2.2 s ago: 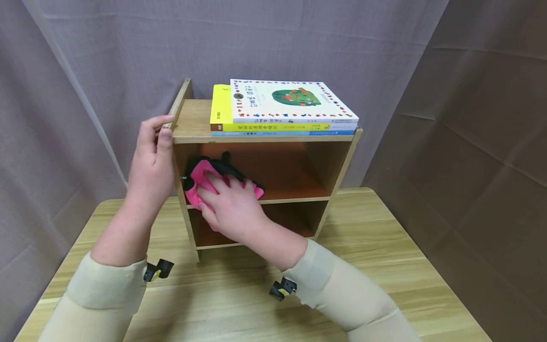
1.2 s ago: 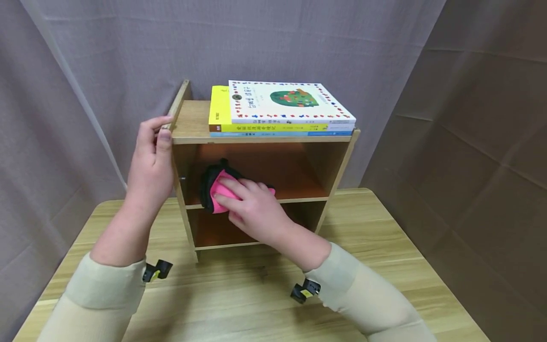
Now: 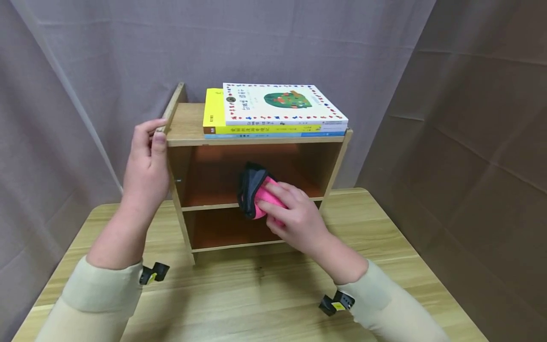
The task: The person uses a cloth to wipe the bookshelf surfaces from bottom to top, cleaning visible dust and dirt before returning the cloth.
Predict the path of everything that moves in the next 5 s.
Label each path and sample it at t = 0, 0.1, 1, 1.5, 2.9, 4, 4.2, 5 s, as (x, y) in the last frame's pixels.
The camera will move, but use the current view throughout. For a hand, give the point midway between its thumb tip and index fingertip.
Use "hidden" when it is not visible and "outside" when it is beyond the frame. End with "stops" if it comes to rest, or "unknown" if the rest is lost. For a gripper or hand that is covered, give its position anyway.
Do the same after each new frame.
pink and gray cloth with black trim: (262, 193) (267, 193) (308, 187) (335, 178) (402, 155) (353, 151) (352, 151) (348, 158)
right hand: (271, 210) (277, 210) (315, 202) (340, 193) (401, 163) (352, 153) (351, 152) (349, 158)

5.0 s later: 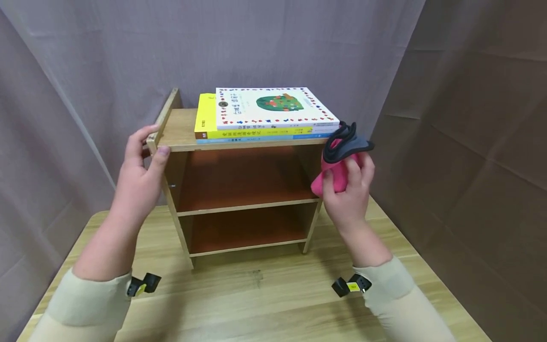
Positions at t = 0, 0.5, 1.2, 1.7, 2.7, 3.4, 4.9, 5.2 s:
pink and gray cloth with black trim: (341, 159) (338, 167) (334, 178) (332, 186) (334, 189) (353, 159) (333, 145) (332, 145)
left hand: (173, 134) (172, 169) (194, 216) (196, 223) (201, 233) (202, 232) (187, 207) (187, 209)
right hand: (342, 159) (340, 168) (337, 179) (335, 186) (337, 189) (355, 164) (332, 149) (332, 149)

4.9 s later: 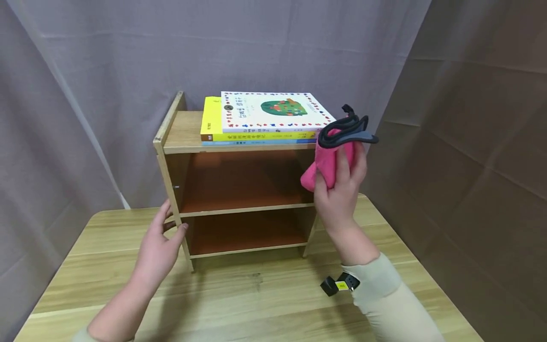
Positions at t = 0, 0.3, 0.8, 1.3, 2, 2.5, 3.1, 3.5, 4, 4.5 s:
pink and gray cloth with black trim: (336, 150) (335, 150) (331, 149) (329, 150) (316, 154) (307, 156) (306, 156) (308, 163) (300, 164) (277, 161)
right hand: (335, 153) (335, 154) (328, 156) (320, 161) (303, 166) (293, 168) (293, 171) (298, 180) (291, 179) (266, 175)

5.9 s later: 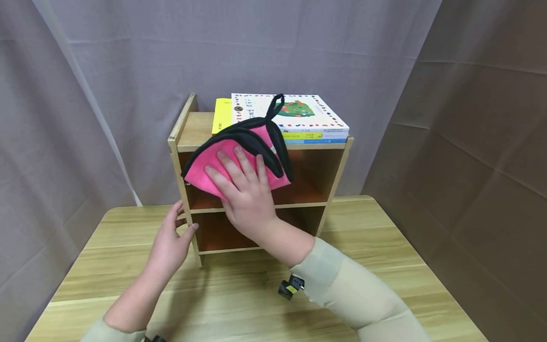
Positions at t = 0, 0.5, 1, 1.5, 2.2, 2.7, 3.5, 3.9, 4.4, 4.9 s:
pink and gray cloth with black trim: (238, 158) (218, 155) (197, 152) (198, 159) (200, 176) (204, 187) (209, 191) stops

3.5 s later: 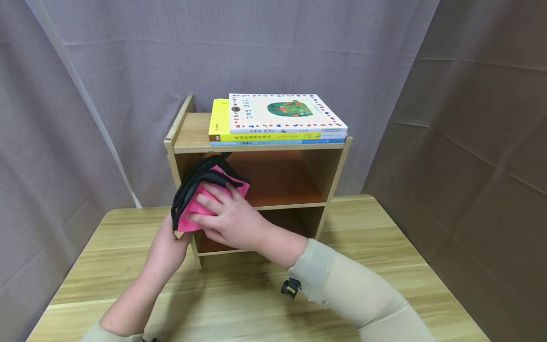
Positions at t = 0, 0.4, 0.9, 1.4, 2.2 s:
pink and gray cloth with black trim: (207, 193) (208, 193) (209, 192) (205, 194) (200, 214)
right hand: (205, 223) (208, 222) (209, 221) (211, 221) (213, 244)

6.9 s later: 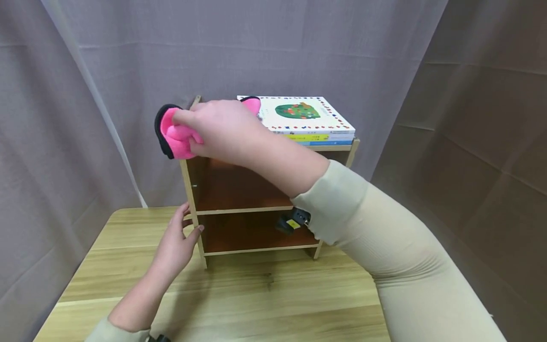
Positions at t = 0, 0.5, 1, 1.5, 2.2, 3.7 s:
pink and gray cloth with black trim: (186, 130) (185, 133) (198, 157) (229, 214) (284, 256) (305, 286)
right hand: (199, 135) (193, 136) (196, 171) (229, 233) (286, 269) (310, 293)

